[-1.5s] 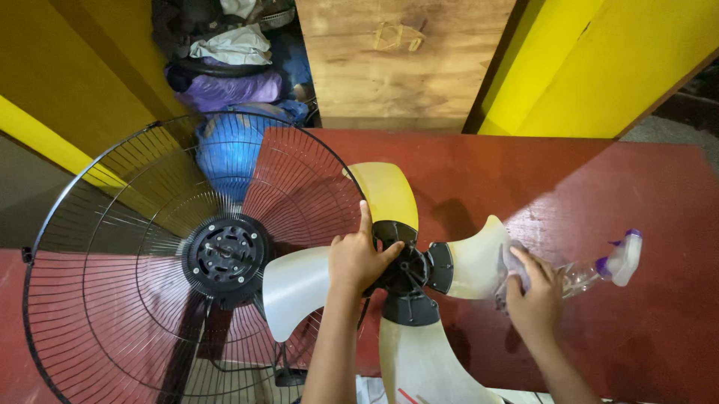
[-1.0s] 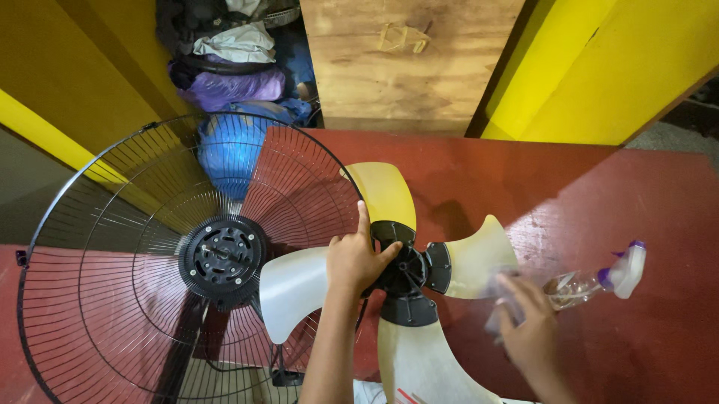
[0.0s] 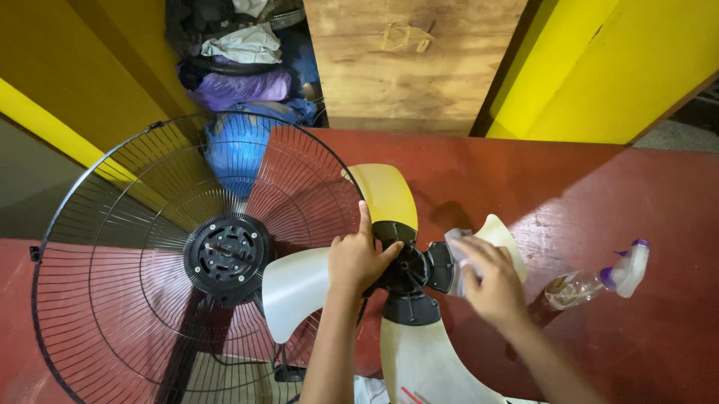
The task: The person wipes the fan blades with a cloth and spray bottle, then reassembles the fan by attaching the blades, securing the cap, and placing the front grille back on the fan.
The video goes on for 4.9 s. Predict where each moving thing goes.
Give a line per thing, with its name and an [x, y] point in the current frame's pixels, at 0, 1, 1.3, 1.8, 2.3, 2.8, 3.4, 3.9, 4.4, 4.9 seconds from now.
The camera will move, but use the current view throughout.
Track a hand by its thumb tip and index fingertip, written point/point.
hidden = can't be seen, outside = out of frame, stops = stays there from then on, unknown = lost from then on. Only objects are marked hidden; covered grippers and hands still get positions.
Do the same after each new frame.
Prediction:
four-blade fan propeller with black hub: [407, 270] [415, 266] [417, 265] [415, 264] [417, 265] stops
grey cleaning cloth: [461, 258] [503, 235] [483, 270] [504, 269] [532, 278] [529, 271] [474, 264] [481, 284] [493, 295] [513, 285]
left hand: [400, 247]/[357, 202] [409, 244]/[364, 197] [410, 241]/[366, 194] [409, 241]/[365, 195] [412, 242]/[368, 195] stops
right hand: [472, 269]/[461, 242] [508, 233]/[501, 209] [491, 276]/[484, 251] [508, 274]/[502, 249] [527, 277]/[526, 253] [531, 270]/[528, 243] [490, 273]/[481, 248] [489, 287]/[486, 263] [497, 305]/[496, 281] [516, 290]/[513, 264]

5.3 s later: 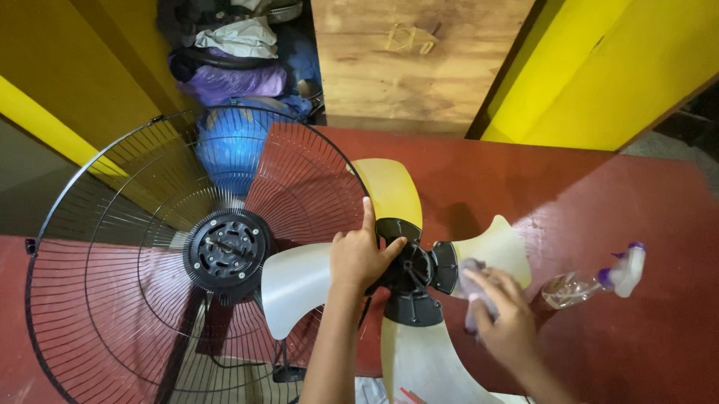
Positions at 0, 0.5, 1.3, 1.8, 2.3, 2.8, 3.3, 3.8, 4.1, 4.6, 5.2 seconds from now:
four-blade fan propeller with black hub: [409, 267] [407, 269] [407, 269] [409, 269] [406, 268] [409, 268] [407, 268] [405, 267] [407, 266] [401, 264] [414, 205]
grey cleaning cloth: [475, 290] [479, 280] [475, 277] [480, 280] [473, 264] [465, 245] [461, 249] [473, 251] [462, 276] [517, 266] [521, 294]
left hand: [404, 243]/[361, 199] [401, 243]/[358, 200] [401, 244]/[360, 201] [402, 243]/[363, 195] [401, 241]/[356, 194] [404, 243]/[364, 198] [403, 243]/[365, 198] [400, 242]/[362, 198] [402, 242]/[364, 196] [396, 239]/[363, 193] [404, 206]/[359, 213]
right hand: [481, 299]/[475, 273] [485, 284]/[486, 257] [480, 286]/[482, 260] [487, 290]/[488, 264] [479, 275]/[477, 250] [471, 246]/[474, 227] [470, 258]/[472, 233] [484, 261]/[487, 236] [471, 287]/[478, 263] [506, 262]/[508, 255] [523, 279]/[522, 268]

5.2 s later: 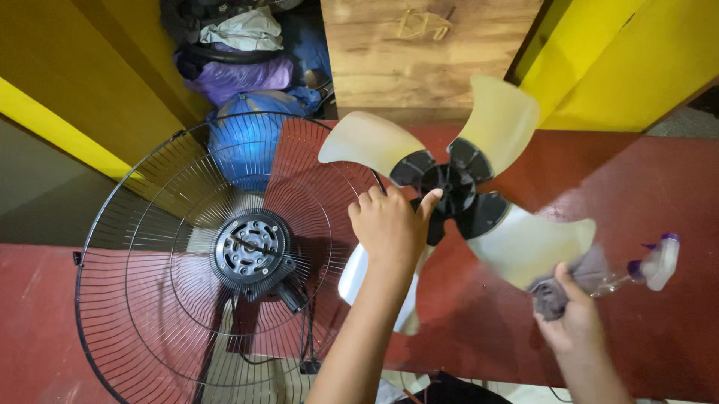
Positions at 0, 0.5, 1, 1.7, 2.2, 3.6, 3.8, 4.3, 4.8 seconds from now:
four-blade fan propeller with black hub: [447, 191] [404, 209] [408, 232] [421, 238] [425, 237] [430, 238] stops
grey cleaning cloth: [565, 284] [533, 317] [534, 311] [536, 314] [536, 314] [533, 300] [604, 264] [495, 250] [519, 230]
clear spray bottle with white and purple nozzle: [630, 272] [630, 272] [630, 272] [632, 286] [576, 306] [620, 277] stops
left hand: [439, 193]/[391, 200] [374, 187]/[353, 197] [390, 191]/[369, 196] [407, 207]/[383, 193] [413, 207]/[388, 191] [419, 208]/[391, 199] [419, 208]/[391, 201] [421, 212]/[393, 205] [421, 212]/[393, 208]
right hand: [563, 267]/[561, 255] [526, 309]/[513, 292] [517, 313]/[534, 295] [625, 265]/[648, 256] [561, 263]/[554, 238] [528, 307]/[551, 286] [593, 274]/[631, 264] [489, 264]/[508, 238] [527, 236]/[535, 210]

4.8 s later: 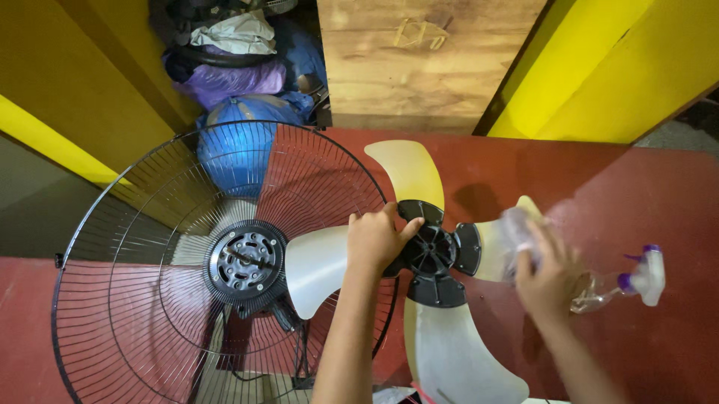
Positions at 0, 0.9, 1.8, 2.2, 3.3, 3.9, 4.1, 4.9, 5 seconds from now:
grey cleaning cloth: [518, 239] [529, 227] [544, 263] [546, 272] [492, 254] [499, 234] [515, 228] [550, 284] [524, 285]
left hand: [422, 221]/[393, 217] [424, 227]/[396, 220] [427, 226]/[400, 213] [427, 226]/[402, 216] [432, 228]/[405, 215] [430, 234]/[406, 214] [431, 234]/[408, 214] [429, 230]/[407, 212] [430, 228]/[407, 212]
right hand: [524, 246]/[531, 221] [528, 213]/[540, 189] [537, 263]/[548, 241] [548, 270]/[557, 248] [496, 266]/[494, 241] [507, 239]/[502, 217] [518, 234]/[516, 211] [541, 275]/[551, 259] [521, 285]/[526, 266]

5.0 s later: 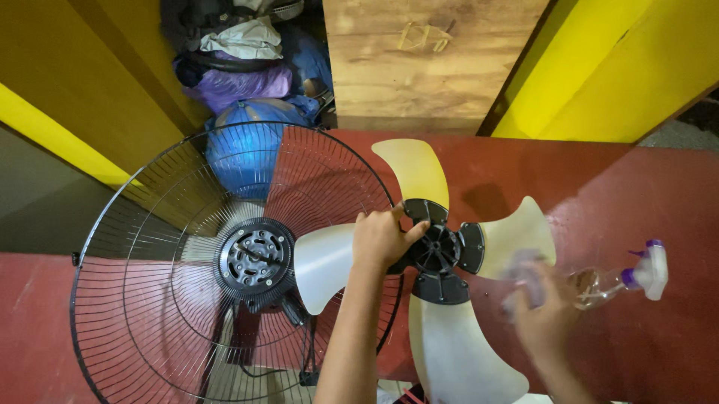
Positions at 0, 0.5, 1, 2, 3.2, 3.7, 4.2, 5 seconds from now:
grey cleaning cloth: [524, 281] [495, 256] [480, 246] [512, 280] [514, 273] [520, 271] [538, 252] [540, 233]
right hand: [520, 281]/[526, 262] [497, 266]/[493, 244] [490, 258]/[484, 235] [530, 296]/[512, 273] [525, 284]/[517, 258] [528, 274]/[520, 251] [537, 256]/[539, 236] [537, 232]/[552, 208]

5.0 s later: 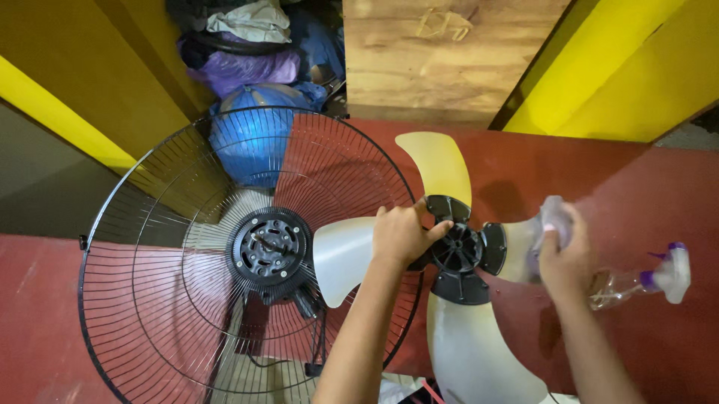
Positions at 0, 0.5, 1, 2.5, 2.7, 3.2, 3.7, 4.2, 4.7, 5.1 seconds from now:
grey cleaning cloth: [552, 230] [529, 233] [610, 245] [563, 258] [508, 275] [537, 268] [506, 280] [509, 279] [513, 260] [507, 243]
right hand: [549, 229]/[565, 204] [525, 238]/[543, 212] [644, 230]/[613, 224] [562, 268]/[578, 239] [500, 294]/[518, 263] [515, 286]/[527, 260] [506, 294]/[502, 270] [504, 298]/[502, 273] [507, 270]/[512, 251] [505, 249]/[504, 231]

